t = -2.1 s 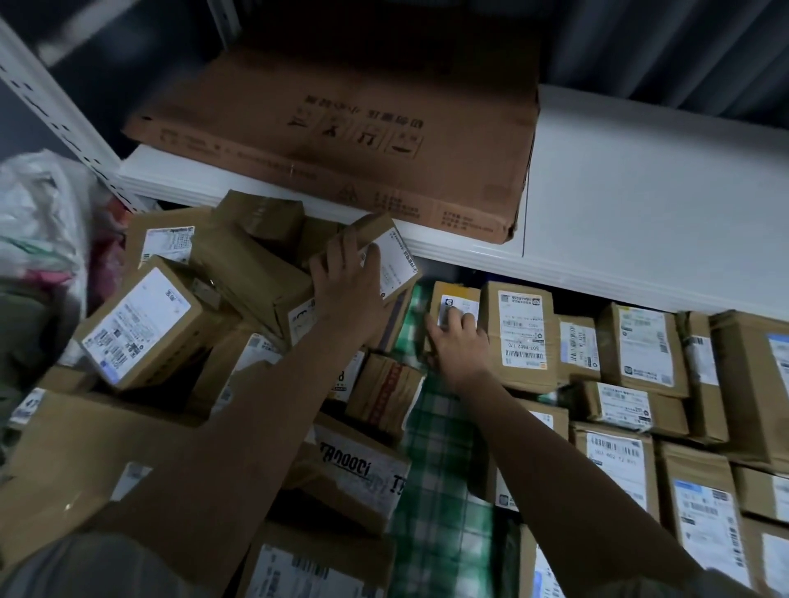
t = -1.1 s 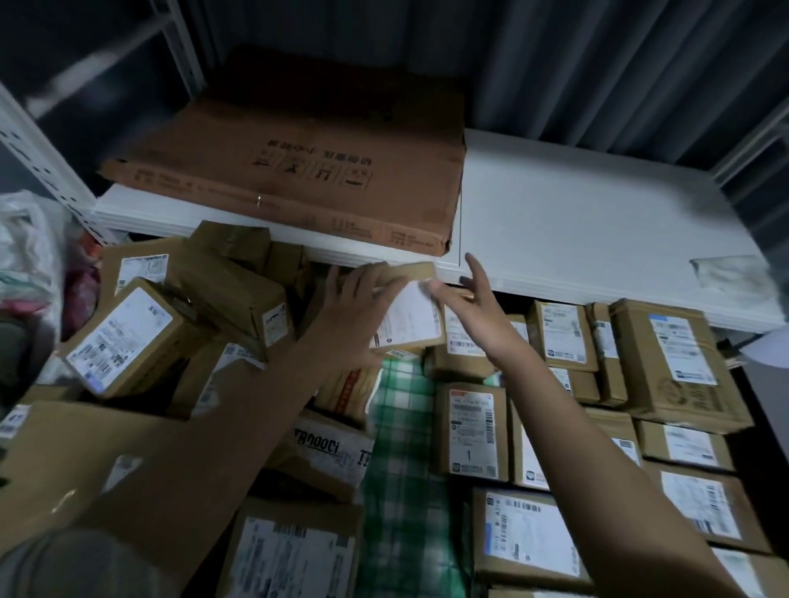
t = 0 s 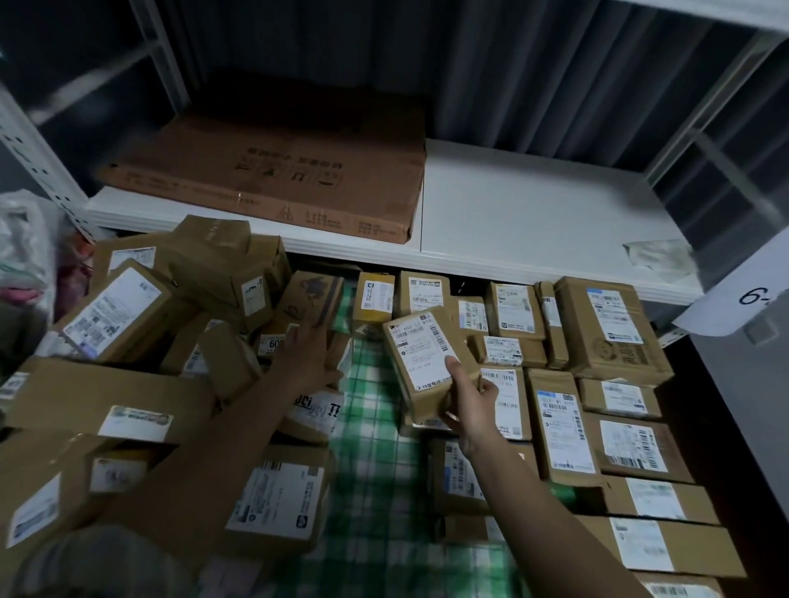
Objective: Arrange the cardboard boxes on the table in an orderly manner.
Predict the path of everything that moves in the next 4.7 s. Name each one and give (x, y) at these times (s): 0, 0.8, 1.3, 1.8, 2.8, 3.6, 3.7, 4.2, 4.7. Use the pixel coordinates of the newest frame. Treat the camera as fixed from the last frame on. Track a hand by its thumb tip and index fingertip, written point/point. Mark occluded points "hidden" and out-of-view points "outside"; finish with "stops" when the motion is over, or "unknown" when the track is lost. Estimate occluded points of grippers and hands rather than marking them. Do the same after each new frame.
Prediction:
medium brown box with long white label: (428, 358) (429, 340) (456, 325) (453, 321) (459, 328) (461, 328) (461, 329) (461, 310) (461, 321)
small brown box with red-printed tape: (335, 358) (337, 358) (366, 375) (366, 376) (368, 374) (372, 361) stops
left hand: (343, 370)/(323, 314) (347, 368)/(357, 321) (364, 361)/(383, 328) (368, 344)/(389, 330) (382, 403)/(370, 331) (373, 364)/(365, 350) (367, 363)/(363, 350) (373, 340)/(360, 301) (375, 351)/(357, 330)
right hand: (445, 361)/(471, 375) (448, 351)/(464, 365) (475, 337)/(484, 355) (472, 329)/(475, 348) (481, 338)/(477, 353) (483, 338)/(479, 353) (482, 340)/(477, 353) (482, 319)/(471, 336) (484, 333)/(473, 345)

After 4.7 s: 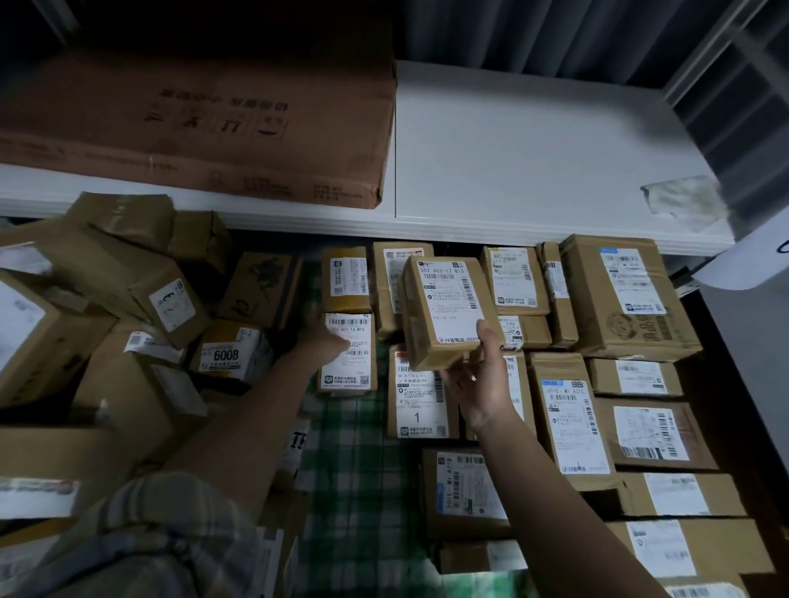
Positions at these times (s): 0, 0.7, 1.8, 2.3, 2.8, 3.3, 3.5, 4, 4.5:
medium brown box with long white label: (449, 309) (422, 363) (377, 526) (377, 508) (387, 518) (377, 512) stops
squarish brown box with wide white label: (276, 552) (276, 552) (276, 552) (276, 552) (276, 552) (231, 534) (236, 530) (328, 593) outside
left hand: (347, 348)/(325, 321) (391, 366)/(381, 358) (381, 543)/(317, 494) (372, 534)/(339, 480) (382, 522)/(369, 472) (165, 569)/(160, 538) (175, 559)/(153, 546) outside outside
right hand: (477, 326)/(465, 335) (450, 393)/(436, 389) (497, 506)/(475, 504) (493, 492)/(480, 499) (449, 485)/(434, 485) (280, 581)/(311, 503) (244, 577)/(307, 498) outside/(377, 567) outside

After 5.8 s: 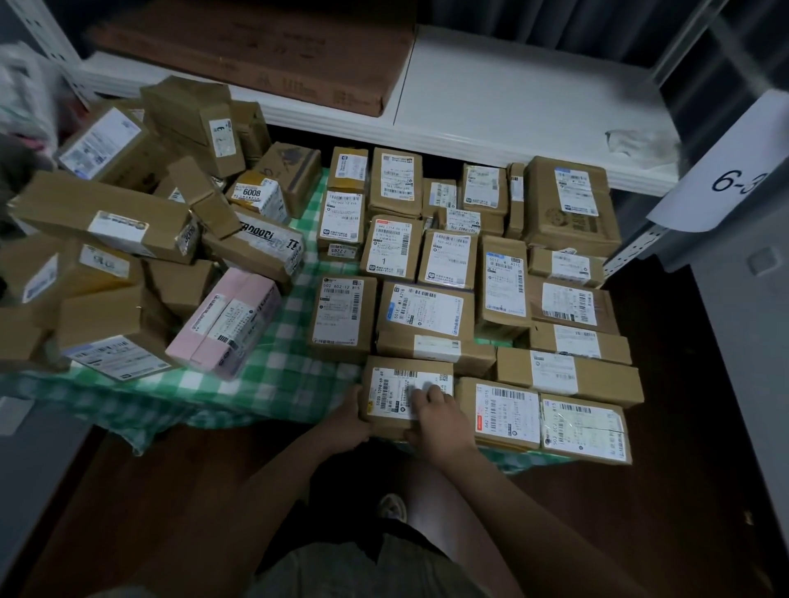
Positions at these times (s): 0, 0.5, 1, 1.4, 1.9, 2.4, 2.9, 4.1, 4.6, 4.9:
pink box: (226, 322) (226, 322) (237, 307) (242, 314) (269, 355) (265, 353) (268, 377) (296, 378) (291, 373) (291, 373)
left hand: (379, 428)/(368, 385) (358, 412)/(352, 390) (245, 343)/(199, 301) (244, 355)/(210, 303) (249, 387)/(267, 375) (272, 399)/(276, 399) (244, 354)/(247, 348) (255, 379)/(259, 356) (230, 327)/(230, 305) (176, 229)/(186, 215)
right hand: (411, 427)/(411, 382) (402, 409)/(397, 390) (279, 368)/(278, 355) (253, 375)/(252, 371) (263, 372)/(275, 352) (241, 422)/(290, 347) (294, 412)/(304, 347) (322, 410)/(351, 350) (271, 340)/(288, 298) (208, 255)/(235, 207)

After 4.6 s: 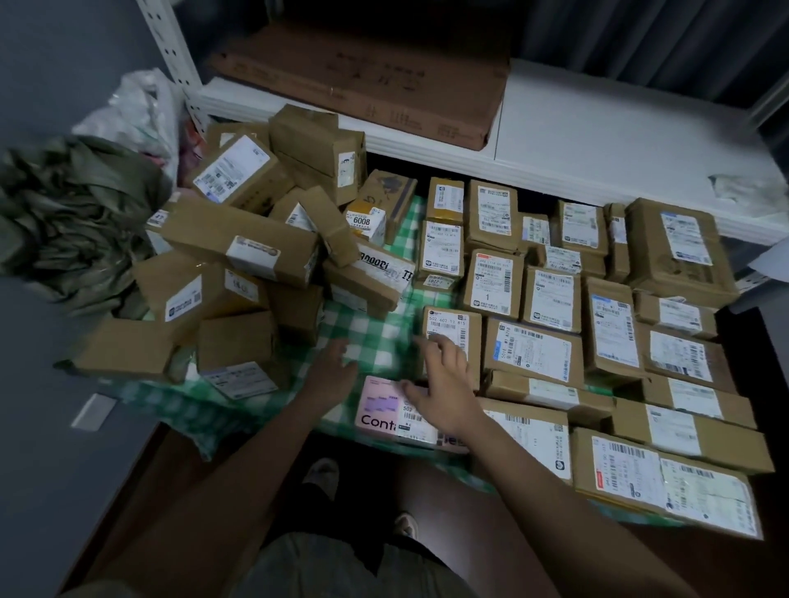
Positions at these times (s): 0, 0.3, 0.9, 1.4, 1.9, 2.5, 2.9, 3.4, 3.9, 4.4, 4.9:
small narrow brown box with white labels: (329, 226) (330, 226) (412, 209) (425, 220) (489, 281) (619, 369) (607, 373) (610, 380) (604, 380) (610, 376) (613, 377)
left hand: (355, 358)/(349, 335) (318, 261)/(324, 248) (348, 153)/(353, 156) (408, 175)/(405, 150) (496, 259)/(476, 245) (565, 369)/(545, 377) (569, 367)/(561, 360) (559, 363)/(561, 354) (552, 360)/(550, 354) (626, 394)/(629, 350) (638, 381)/(638, 345)
right hand: (400, 377)/(414, 335) (343, 288)/(369, 241) (415, 207)/(411, 206) (441, 204)/(417, 218) (488, 284)/(511, 258) (660, 395)/(661, 356) (648, 390)/(645, 351) (650, 379)/(636, 347) (642, 385)/(638, 350) (647, 394)/(652, 344) (675, 407)/(674, 377)

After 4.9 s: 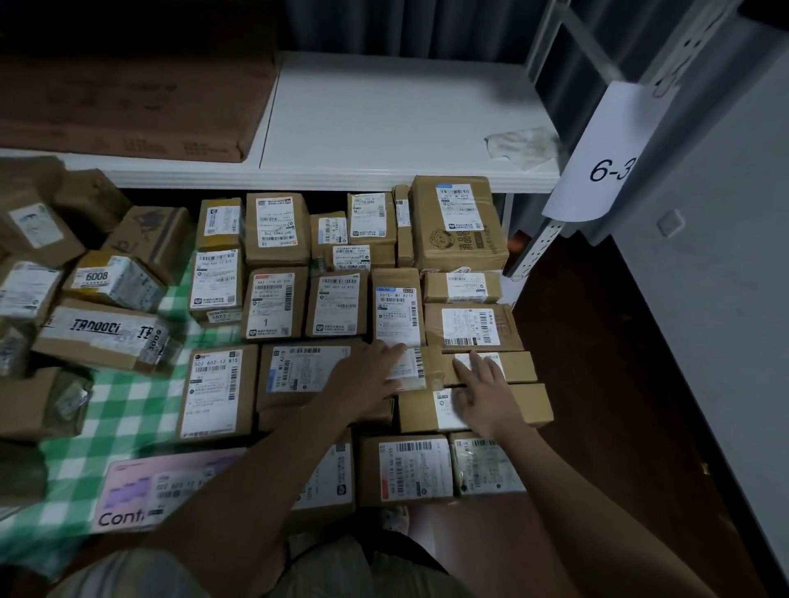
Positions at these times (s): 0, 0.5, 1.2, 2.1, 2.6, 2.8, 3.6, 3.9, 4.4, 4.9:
small narrow brown box with white labels: (413, 367) (411, 368) (394, 368) (432, 322) (460, 325) (462, 328) (471, 329) (474, 335) (460, 336) (392, 358)
left hand: (402, 377)/(403, 337) (398, 379)/(400, 338) (353, 398)/(347, 357) (369, 368)/(357, 336) (394, 368)/(377, 314) (398, 367)/(381, 317) (446, 429)/(426, 381) (444, 435)/(427, 396) (438, 438)/(424, 381) (356, 419)/(361, 382)
right hand: (456, 387)/(459, 354) (424, 387)/(433, 331) (410, 381)/(406, 340) (448, 349)/(463, 326) (463, 351)/(476, 339) (463, 351)/(475, 337) (475, 357)/(489, 346) (478, 362)/(493, 352) (467, 360)/(482, 345) (411, 380)/(420, 348)

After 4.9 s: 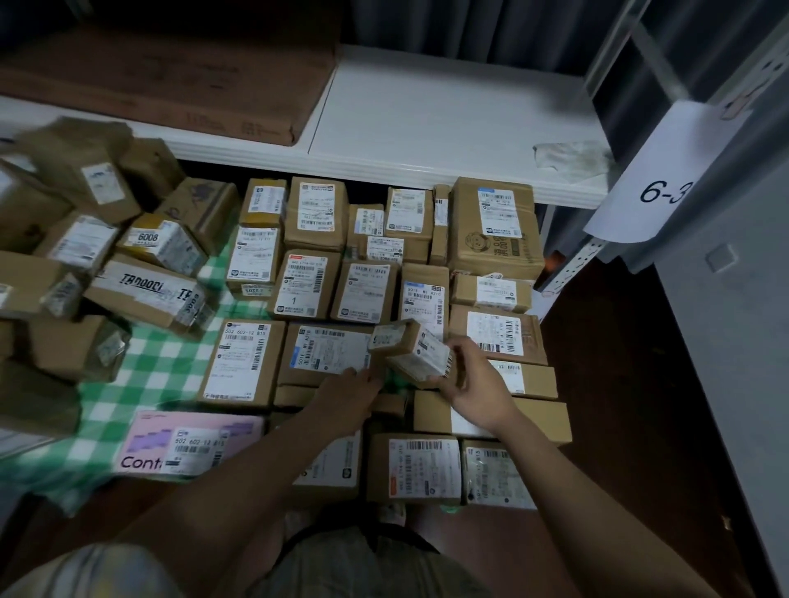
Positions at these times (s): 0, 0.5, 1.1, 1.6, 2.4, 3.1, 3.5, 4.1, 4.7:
small narrow brown box with white labels: (414, 351) (413, 365) (410, 368) (408, 361) (259, 313) (217, 267) (227, 283) (221, 308) (239, 307)
brown box with white TANOOCI tape: (149, 293) (149, 293) (149, 293) (149, 293) (149, 293) (139, 280) stops
left hand: (370, 406)/(380, 372) (377, 412)/(371, 390) (392, 386)/(370, 370) (395, 381)/(377, 347) (234, 331)/(237, 320) (183, 324)/(188, 261) (179, 299)/(183, 257) (182, 301)/(184, 254) (221, 313)/(239, 276)
right hand: (430, 375)/(442, 346) (434, 383)/(432, 342) (426, 386)/(431, 347) (423, 379)/(425, 340) (267, 332)/(270, 294) (223, 290)/(246, 263) (252, 298)/(247, 269) (228, 308)/(236, 285) (250, 336)/(279, 312)

